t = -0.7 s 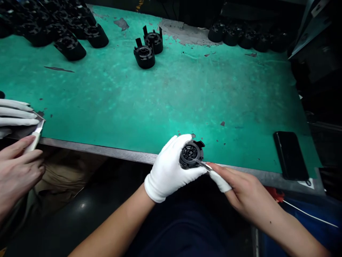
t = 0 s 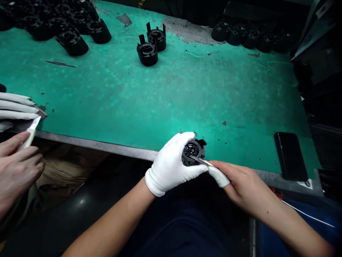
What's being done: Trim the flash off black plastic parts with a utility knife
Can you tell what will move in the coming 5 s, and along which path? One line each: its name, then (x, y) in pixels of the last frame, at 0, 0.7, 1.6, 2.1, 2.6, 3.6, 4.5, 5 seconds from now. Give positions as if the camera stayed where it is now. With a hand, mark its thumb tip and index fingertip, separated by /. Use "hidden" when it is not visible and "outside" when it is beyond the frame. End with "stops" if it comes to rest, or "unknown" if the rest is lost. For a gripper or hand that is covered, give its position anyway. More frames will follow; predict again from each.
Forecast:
black round plastic part with prongs: (193, 152) (194, 153) (185, 137) (186, 137) (187, 137) (187, 141) (182, 142) (180, 142)
utility knife with pale handle: (210, 165) (208, 165) (204, 138) (201, 136) (197, 134) (204, 152) (192, 171) (185, 180)
left hand: (209, 168)/(197, 135) (205, 168)/(200, 136) (192, 146)/(183, 117) (191, 144)/(183, 117) (194, 143)/(182, 118) (193, 156)/(198, 123) (190, 151)/(175, 125) (193, 153)/(173, 126)
right hand: (221, 175)/(206, 163) (224, 177)/(203, 168) (217, 140)/(201, 134) (211, 142)/(202, 133) (207, 140)/(199, 131) (216, 157)/(200, 151) (193, 181)/(185, 176) (183, 181)/(179, 185)

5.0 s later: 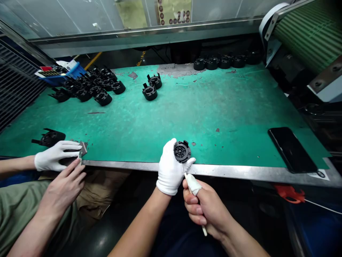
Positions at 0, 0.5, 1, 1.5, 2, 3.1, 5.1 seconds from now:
black round plastic part with prongs: (182, 152) (181, 152) (182, 144) (185, 142) (185, 142) (189, 174) (193, 184)
utility knife with pale handle: (189, 181) (234, 157) (208, 147) (214, 128) (209, 134) hidden hidden
left hand: (194, 160)/(174, 140) (190, 159)/(176, 139) (192, 155)/(173, 131) (195, 148)/(178, 131) (195, 147)/(181, 131) (190, 176)/(186, 164) (187, 212)/(168, 165)
right hand: (187, 180)/(185, 186) (237, 163)/(227, 174) (214, 151)/(205, 147) (221, 134)/(213, 129) (220, 137)/(211, 132) unknown

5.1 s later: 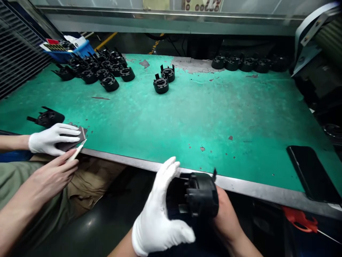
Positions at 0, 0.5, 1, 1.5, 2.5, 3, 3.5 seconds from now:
black round plastic part with prongs: (201, 194) (184, 180) (180, 180) (181, 179) (180, 183) (179, 185) (175, 192)
utility knife with pale handle: hidden (197, 193) (194, 185) (194, 187) (193, 188) (192, 189) (192, 185)
left hand: (197, 235)/(177, 170) (185, 186)/(179, 166) (184, 186)/(182, 173) (186, 184)/(184, 173) (183, 189)/(182, 179) (182, 192)/(183, 186) (179, 200)/(175, 185)
right hand: (196, 190)/(188, 183) (200, 196)/(190, 197) (195, 187)/(185, 186) (195, 189)/(186, 188) (194, 190)/(185, 190) (194, 191)/(184, 189) (193, 184)/(185, 188)

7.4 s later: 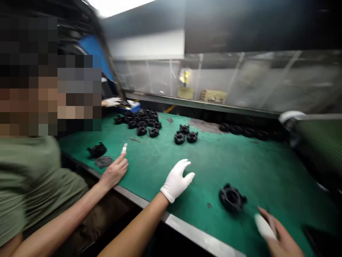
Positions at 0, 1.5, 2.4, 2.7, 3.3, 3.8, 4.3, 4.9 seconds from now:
black round plastic part with prongs: (232, 198) (208, 202) (197, 194) (198, 191) (207, 210) (210, 207) stops
utility knife with pale handle: hidden (235, 219) (234, 210) (215, 203) (233, 219) (224, 215) (223, 216) (233, 216)
left hand: (192, 174)/(189, 161) (216, 225)/(203, 180) (197, 199)/(193, 171) (207, 204)/(197, 176) (217, 233)/(209, 190) (225, 227)/(208, 191) (225, 228)/(208, 192) (225, 230)/(212, 192)

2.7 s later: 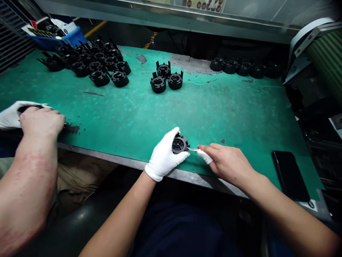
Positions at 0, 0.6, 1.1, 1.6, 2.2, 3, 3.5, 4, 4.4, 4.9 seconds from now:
black round plastic part with prongs: (180, 144) (190, 160) (193, 157) stops
utility knife with pale handle: (198, 151) (215, 161) (206, 159) (205, 160) (215, 159) (204, 154) (207, 154) (206, 161) (209, 164) (208, 164)
left hand: (190, 154)/(178, 129) (200, 176)/(193, 141) (207, 170)/(192, 142) (207, 170)/(192, 143) (207, 173)/(196, 142) (206, 172)/(192, 140) (209, 174)/(193, 143) (209, 174)/(194, 144) stops
right hand: (207, 156)/(196, 148) (221, 167)/(209, 156) (221, 166)/(206, 157) (220, 167)/(206, 157) (223, 168)/(213, 159) (215, 161)/(206, 152) (218, 163)/(209, 153) (220, 167)/(210, 156) (215, 169)/(212, 172) (217, 173)/(212, 174)

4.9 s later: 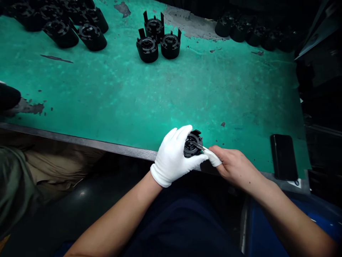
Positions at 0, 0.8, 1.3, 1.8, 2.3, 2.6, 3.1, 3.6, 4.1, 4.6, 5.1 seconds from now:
utility knife with pale handle: (206, 150) (214, 144) (211, 144) (208, 152) (209, 153) (209, 153) (204, 138) (210, 146) (211, 151) (206, 148) (212, 145)
left hand: (208, 159)/(194, 128) (209, 162)/(196, 128) (210, 161)/(196, 128) (211, 160)/(195, 129) (210, 160)/(194, 129) (210, 161)/(194, 129) (202, 166)/(180, 139) (204, 160)/(187, 128) (206, 161)/(189, 130) (203, 159)/(184, 136) (207, 160)/(188, 124)
right hand: (214, 159)/(209, 160) (222, 152)/(212, 150) (229, 151)/(216, 148) (223, 162)/(214, 158) (224, 162)/(215, 163) (224, 165)/(214, 162) (208, 145)/(201, 141) (218, 152)/(206, 146) (218, 161)/(206, 154) (210, 157)/(202, 154) (221, 153)/(209, 146)

